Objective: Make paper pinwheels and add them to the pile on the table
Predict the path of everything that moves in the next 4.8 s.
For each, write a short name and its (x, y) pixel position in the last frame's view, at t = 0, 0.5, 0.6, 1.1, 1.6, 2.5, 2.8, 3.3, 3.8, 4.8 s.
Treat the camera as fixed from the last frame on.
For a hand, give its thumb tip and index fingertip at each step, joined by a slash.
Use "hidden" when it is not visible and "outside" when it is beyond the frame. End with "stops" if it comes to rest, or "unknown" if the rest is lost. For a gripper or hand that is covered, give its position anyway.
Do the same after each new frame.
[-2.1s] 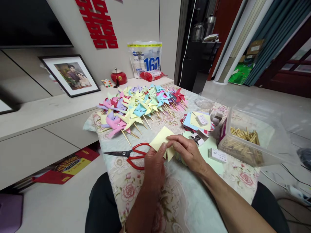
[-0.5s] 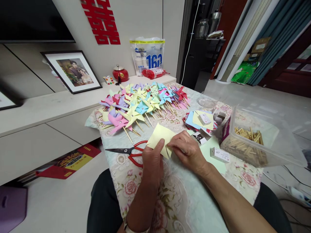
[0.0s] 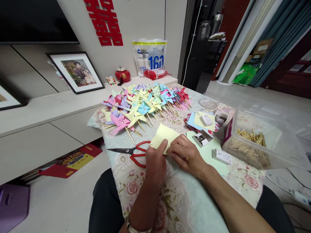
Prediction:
pale yellow pinwheel paper: (164, 138) (168, 138) (168, 138) (169, 138) (169, 139) (174, 144) (177, 147) (178, 148) (176, 144) (167, 141)
left hand: (169, 139)/(167, 135) (170, 141)/(169, 137) (171, 141)/(170, 138) (173, 142)/(173, 140) (174, 143)/(174, 142) (175, 144)/(170, 142) (177, 146)/(171, 143) (179, 149)/(173, 143) (179, 146)/(176, 141) (169, 142)/(166, 140)
right hand: (170, 152)/(168, 156) (174, 145)/(175, 150) (174, 145)/(176, 150) (175, 144)/(177, 149) (175, 144)/(177, 149) (185, 132)/(184, 125) (181, 139)/(179, 127) (178, 149)/(178, 129) (177, 143)/(179, 127) (179, 146)/(176, 145)

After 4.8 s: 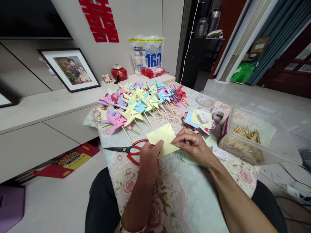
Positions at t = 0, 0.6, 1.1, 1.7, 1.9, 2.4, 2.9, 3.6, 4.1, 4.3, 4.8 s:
pale yellow pinwheel paper: (164, 139) (164, 140) (166, 140) (166, 142) (166, 142) (166, 142) (166, 143) (175, 152) (177, 149) (177, 149) (180, 141)
left hand: (166, 140)/(163, 138) (167, 142)/(165, 137) (168, 142)/(165, 137) (171, 143)/(168, 138) (171, 143)/(168, 138) (172, 143)/(169, 139) (172, 144)/(170, 141) (175, 155)/(177, 151) (176, 152)/(179, 152) (175, 152)/(181, 150) (177, 133)/(174, 132)
right hand: (175, 144)/(172, 143) (174, 148)/(169, 148) (173, 146)/(171, 149) (174, 146)/(174, 149) (176, 145)/(174, 148) (176, 145)/(175, 148) (175, 145)/(174, 148) (181, 145)/(174, 129) (178, 151)/(171, 131) (179, 151)/(171, 130) (181, 143)/(178, 122)

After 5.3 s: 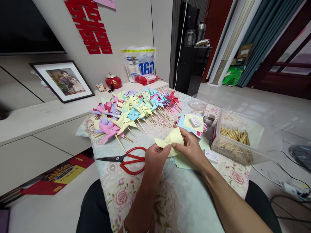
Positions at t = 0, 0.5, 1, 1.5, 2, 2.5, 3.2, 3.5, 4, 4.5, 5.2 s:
pale yellow pinwheel paper: (172, 142) (163, 143) (160, 143) (163, 145) (163, 144) (163, 145) (163, 146) (163, 146) (168, 158) (169, 156) (170, 153)
left hand: (173, 144)/(171, 142) (164, 144)/(163, 141) (161, 143)/(160, 145) (165, 146)/(165, 145) (166, 146)/(166, 144) (167, 147)/(165, 145) (167, 148)/(166, 146) (166, 148)/(166, 145) (166, 161)/(169, 161) (165, 158)/(165, 160) (172, 150)/(167, 154)
right hand: (172, 144)/(172, 127) (171, 144)/(171, 129) (170, 150)/(165, 147) (167, 150)/(169, 153) (170, 148)/(170, 151) (169, 147)/(171, 151) (170, 148)/(171, 152) (168, 148)/(170, 152) (172, 148)/(169, 129) (172, 156)/(165, 134) (172, 154)/(167, 131)

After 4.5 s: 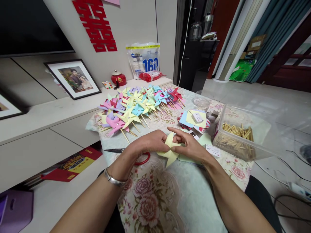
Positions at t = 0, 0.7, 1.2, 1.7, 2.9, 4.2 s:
pale yellow pinwheel paper: (171, 149) (171, 146) (173, 137) (166, 138) (161, 139) (165, 142)
left hand: (166, 150)/(167, 152) (173, 143)/(168, 147) (177, 138)/(176, 135) (168, 138)/(168, 136) (163, 138)/(164, 137) (169, 142)/(169, 141)
right hand: (173, 149)/(167, 128) (173, 147)/(169, 126) (175, 137)/(176, 120) (172, 139)/(172, 126) (168, 146)/(165, 145) (170, 143)/(171, 147)

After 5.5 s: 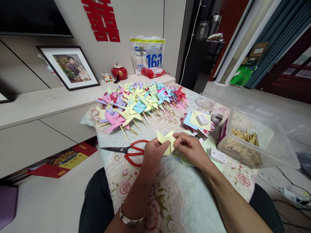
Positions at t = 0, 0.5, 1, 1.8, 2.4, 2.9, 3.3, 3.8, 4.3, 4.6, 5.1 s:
left hand: (173, 142)/(172, 140) (175, 143)/(174, 141) (174, 144)/(174, 143) (175, 144)/(175, 145) (177, 146)/(177, 145) (178, 146)/(176, 146) (175, 144)/(174, 145) (171, 142)/(170, 140) (169, 141)/(168, 139) (169, 139)/(168, 137) (172, 140)/(171, 138)
right hand: (175, 145)/(175, 148) (175, 146)/(177, 150) (176, 146)/(179, 151) (175, 146)/(179, 150) (177, 146)/(179, 150) (176, 146)/(179, 151) (180, 137)/(182, 141) (218, 124)/(215, 126) (197, 137)/(197, 141) (202, 137)/(200, 140) (199, 138)/(198, 140)

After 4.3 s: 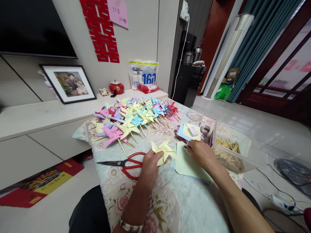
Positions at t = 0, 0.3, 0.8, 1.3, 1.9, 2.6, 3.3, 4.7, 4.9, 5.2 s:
left hand: (166, 151)/(164, 149) (166, 150)/(164, 148) (168, 150)/(167, 149) (168, 150)/(168, 149) (168, 150)/(168, 150) (169, 151)/(170, 150) (170, 151)/(173, 147) (170, 150)/(171, 147) (169, 149)/(168, 145) (171, 149)/(169, 146)
right hand: (190, 147)/(190, 150) (193, 146)/(192, 150) (191, 148)/(191, 150) (191, 149)/(191, 152) (191, 148)/(190, 153) (193, 145)/(193, 148) (179, 149)/(180, 154) (180, 146)/(181, 149) (181, 146)/(181, 148) (174, 151)/(173, 154)

